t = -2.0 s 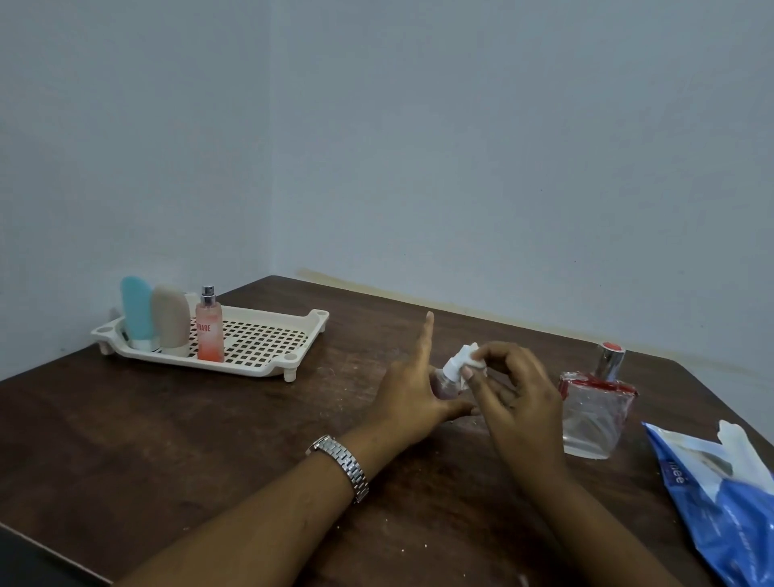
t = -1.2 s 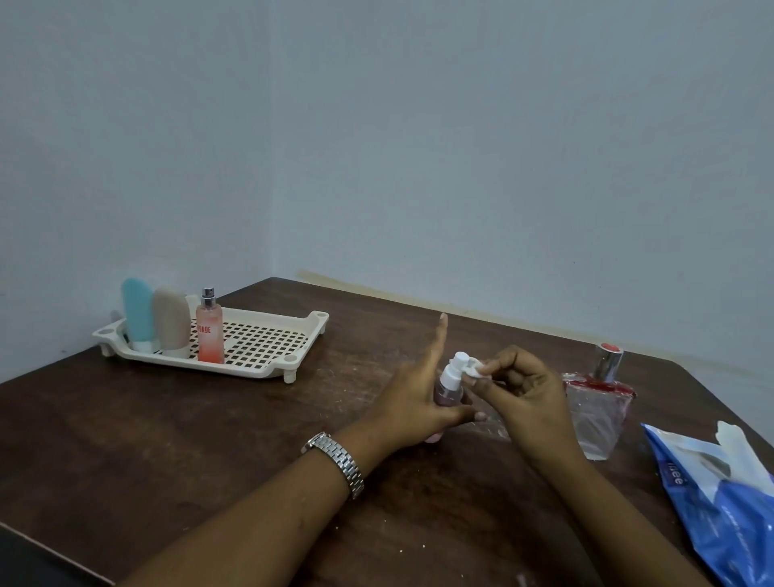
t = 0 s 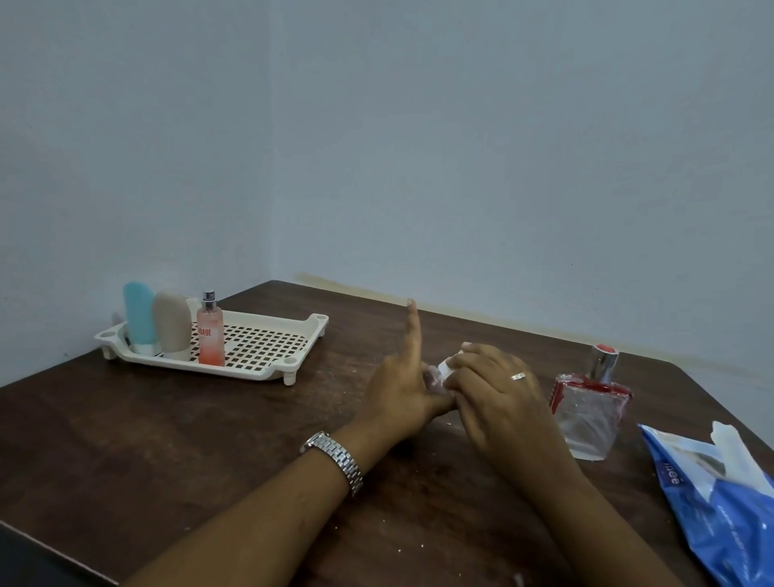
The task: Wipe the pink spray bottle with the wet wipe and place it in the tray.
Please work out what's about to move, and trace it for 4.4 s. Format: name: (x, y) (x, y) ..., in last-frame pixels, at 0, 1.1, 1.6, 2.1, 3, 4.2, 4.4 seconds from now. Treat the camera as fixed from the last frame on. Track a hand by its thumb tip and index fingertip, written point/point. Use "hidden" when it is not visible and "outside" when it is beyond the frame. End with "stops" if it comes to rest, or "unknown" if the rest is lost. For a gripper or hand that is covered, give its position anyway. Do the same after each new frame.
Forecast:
pink spray bottle with white nozzle: (434, 382) (451, 398) (434, 387) (441, 391) (435, 395) (412, 384) (412, 384)
white wet wipe: (449, 367) (479, 412) (464, 393) (445, 390) (470, 408) (454, 416) (438, 414)
left hand: (457, 392)/(410, 295) (459, 403)/(440, 305) (458, 396)/(412, 312) (461, 389)/(424, 318) (475, 387)/(461, 350) (418, 339)/(430, 352) (419, 339)/(431, 354)
right hand: (458, 389)/(447, 384) (468, 363)/(452, 388) (455, 390)/(446, 388) (458, 394)/(435, 376) (455, 403)/(446, 393) (450, 408)/(432, 402) (440, 412)/(426, 406)

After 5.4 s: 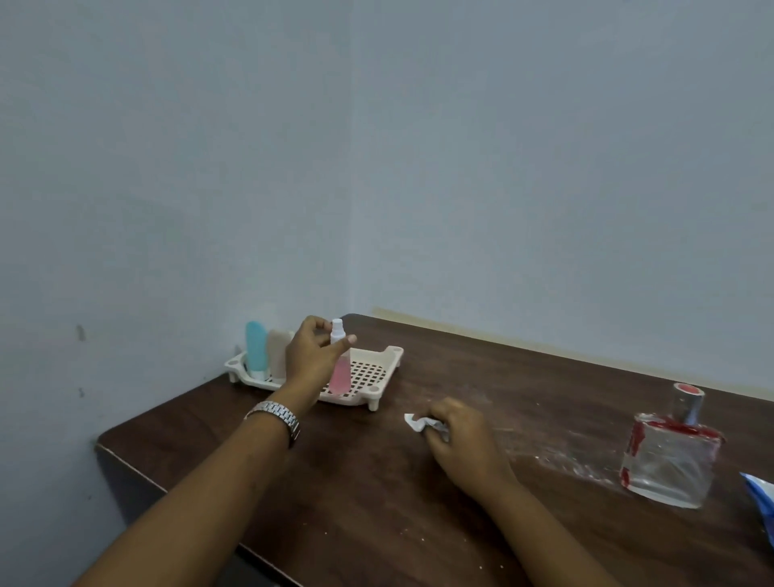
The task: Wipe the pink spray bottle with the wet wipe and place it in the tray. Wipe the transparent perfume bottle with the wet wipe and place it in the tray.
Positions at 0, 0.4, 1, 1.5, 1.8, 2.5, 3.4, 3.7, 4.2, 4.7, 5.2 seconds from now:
white wet wipe: (422, 424) (414, 433) (413, 436) (413, 435) (416, 434) outside (621, 385) (519, 346) (504, 361) (500, 370) (514, 370)
transparent perfume bottle with red trim: (674, 454) (674, 454) (674, 454) (674, 454) (674, 454) (674, 454) (522, 415) (501, 413) (496, 416) stops
left hand: (355, 334)/(333, 329) (354, 346)/(339, 334) (345, 340)/(334, 328) (336, 341)/(334, 319) (336, 338)/(333, 314) (642, 396)/(640, 383) (545, 376)/(543, 363) (520, 374)/(519, 363) (518, 382)/(511, 367) (511, 386)/(512, 378) (501, 388)/(504, 379)
right hand: (422, 424)/(413, 425) (416, 431)/(412, 439) (417, 434)/(409, 439) (421, 433)/(410, 439) (420, 430)/(414, 435) outside (614, 369)/(612, 368) (522, 348)/(509, 332) (503, 363)/(489, 349) (496, 381)/(494, 368) (503, 371)/(502, 354)

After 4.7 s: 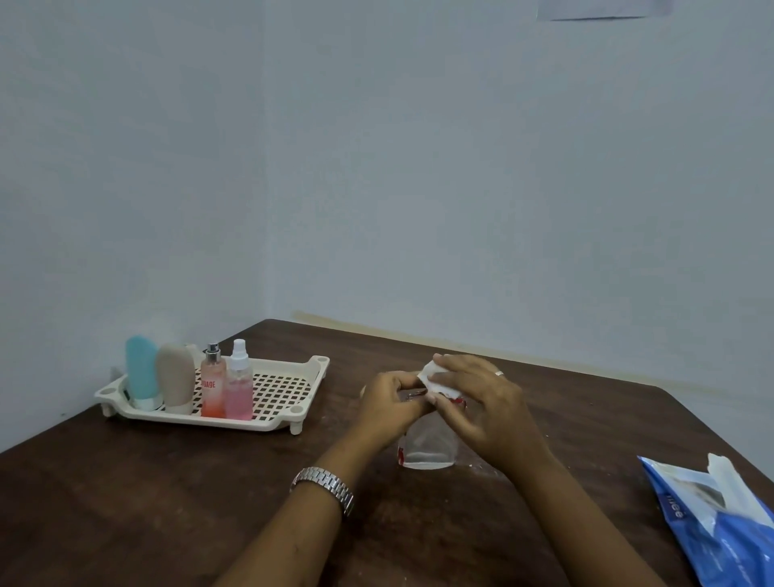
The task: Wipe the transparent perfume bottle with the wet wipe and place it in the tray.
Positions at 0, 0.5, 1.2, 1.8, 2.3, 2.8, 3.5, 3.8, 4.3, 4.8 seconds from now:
white wet wipe: (437, 379) (450, 377) (439, 386) (442, 378) (426, 365) (428, 364) (437, 393) (461, 391) (449, 381) (437, 371)
left hand: (448, 396)/(447, 385) (436, 396)/(438, 386) (438, 393)/(440, 375) (438, 395)/(442, 378) (449, 397)/(447, 379) (439, 405)/(425, 333) (443, 419)/(445, 361) (439, 394)/(452, 358) (428, 362)/(430, 356) (447, 379)/(437, 358)
right hand: (434, 392)/(430, 377) (438, 379)/(437, 361) (446, 398)/(437, 383) (448, 387)/(439, 381) (449, 358)/(428, 357) (413, 390)/(418, 364) (422, 396)/(425, 386) (431, 381)/(434, 391) (414, 346)/(410, 357) (463, 329)/(434, 322)

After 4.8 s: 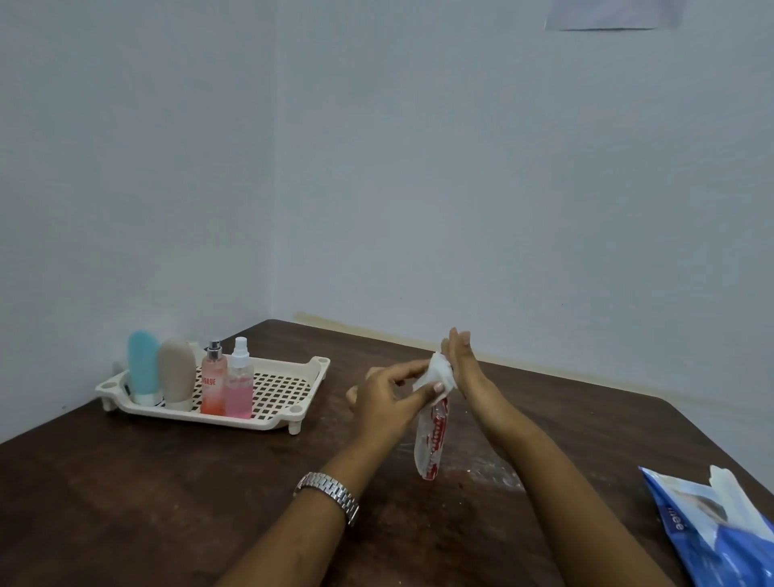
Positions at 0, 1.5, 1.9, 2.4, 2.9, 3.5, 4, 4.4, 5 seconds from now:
white wet wipe: (437, 374) (462, 375) (465, 387) (459, 369) (431, 380) (422, 393) (423, 393) (496, 377) (464, 394)
left hand: (447, 382)/(437, 360) (457, 377)/(448, 350) (447, 380)/(445, 356) (407, 371)/(441, 351) (402, 375)/(444, 355) (398, 379)/(446, 352) (398, 385)/(447, 352) (452, 382)/(451, 361) (450, 388)/(445, 369)
right hand: (464, 332)/(435, 325) (454, 373)/(454, 371) (468, 388)/(455, 368) (460, 381)/(450, 360) (439, 411)/(426, 389) (430, 407)/(407, 390) (443, 406)/(416, 383) (508, 389)/(492, 364) (476, 406)/(456, 378)

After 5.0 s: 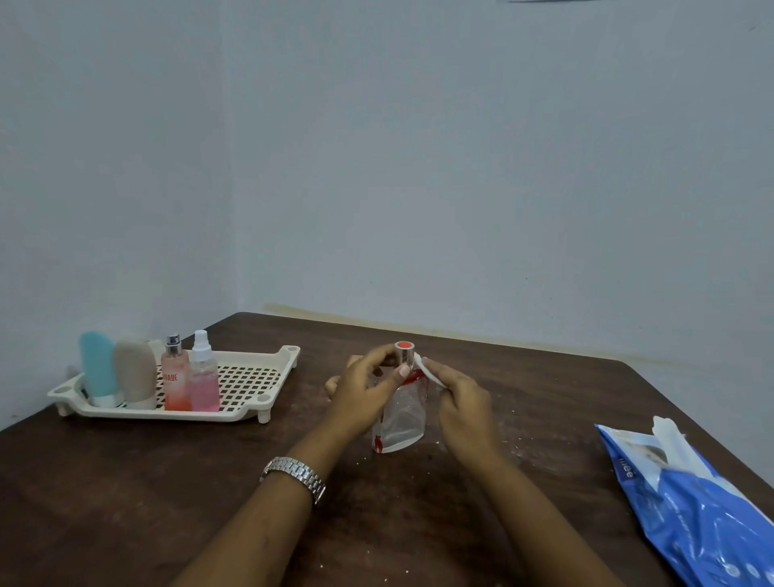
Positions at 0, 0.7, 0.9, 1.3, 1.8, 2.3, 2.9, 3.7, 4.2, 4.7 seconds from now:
white wet wipe: (428, 370) (423, 386) (421, 384) (385, 385) (393, 391) (355, 391) (357, 412) (404, 406) (406, 401) (413, 425)
transparent perfume bottle with red trim: (403, 407) (371, 403) (385, 422) (390, 430) (388, 428) (368, 424) (373, 425) (380, 418) stops
left hand: (414, 365)/(409, 347) (359, 350)/(368, 353) (377, 357)/(387, 370) (382, 363)/(397, 381) (379, 361)/(396, 380) (372, 354)/(381, 372) (374, 351)/(389, 374) (371, 351)/(384, 371) (372, 351)/(383, 372) (369, 351)/(373, 362)
right hand: (440, 380)/(420, 355) (427, 400)/(420, 378) (424, 391)/(422, 362) (410, 412)/(380, 388) (411, 400)/(389, 382) (370, 403)/(344, 388) (378, 425)/(355, 413) (419, 411)/(394, 392) (411, 405)/(397, 393) (415, 427)/(401, 411)

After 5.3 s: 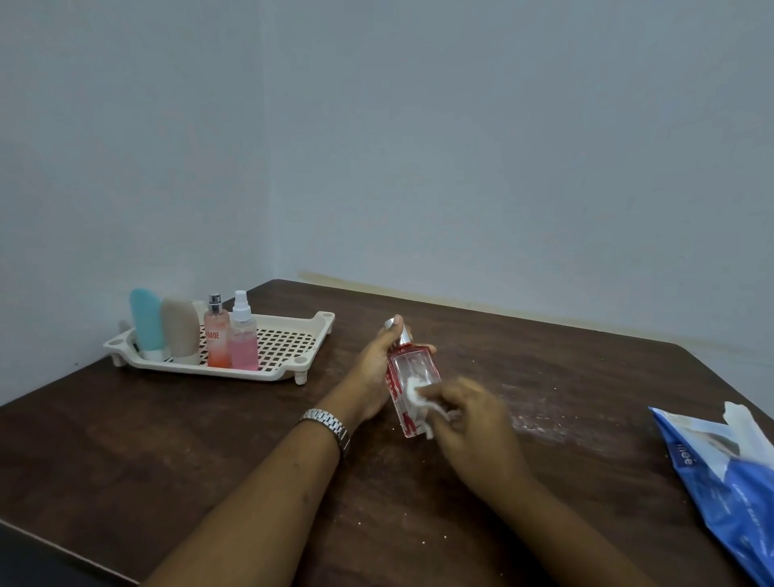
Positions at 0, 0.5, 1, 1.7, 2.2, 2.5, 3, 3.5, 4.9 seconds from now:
white wet wipe: (421, 402) (394, 401) (463, 412) (436, 412) (456, 402) (439, 409) (460, 400) (452, 415) (478, 367)
left hand: (405, 319)/(408, 332) (405, 316)/(411, 334) (402, 320)/(400, 327) (392, 322)/(398, 331) (380, 331)/(388, 346) (379, 334)/(390, 350) (374, 334)/(389, 351) (373, 333)/(387, 349) (427, 319)/(424, 317)
right hand: (422, 405)/(413, 386) (417, 402)/(383, 393) (467, 410)/(453, 411) (431, 415)/(433, 412) (454, 410)/(451, 401) (435, 421)/(435, 407) (465, 415)/(457, 395) (450, 416)/(448, 401) (481, 376)/(474, 348)

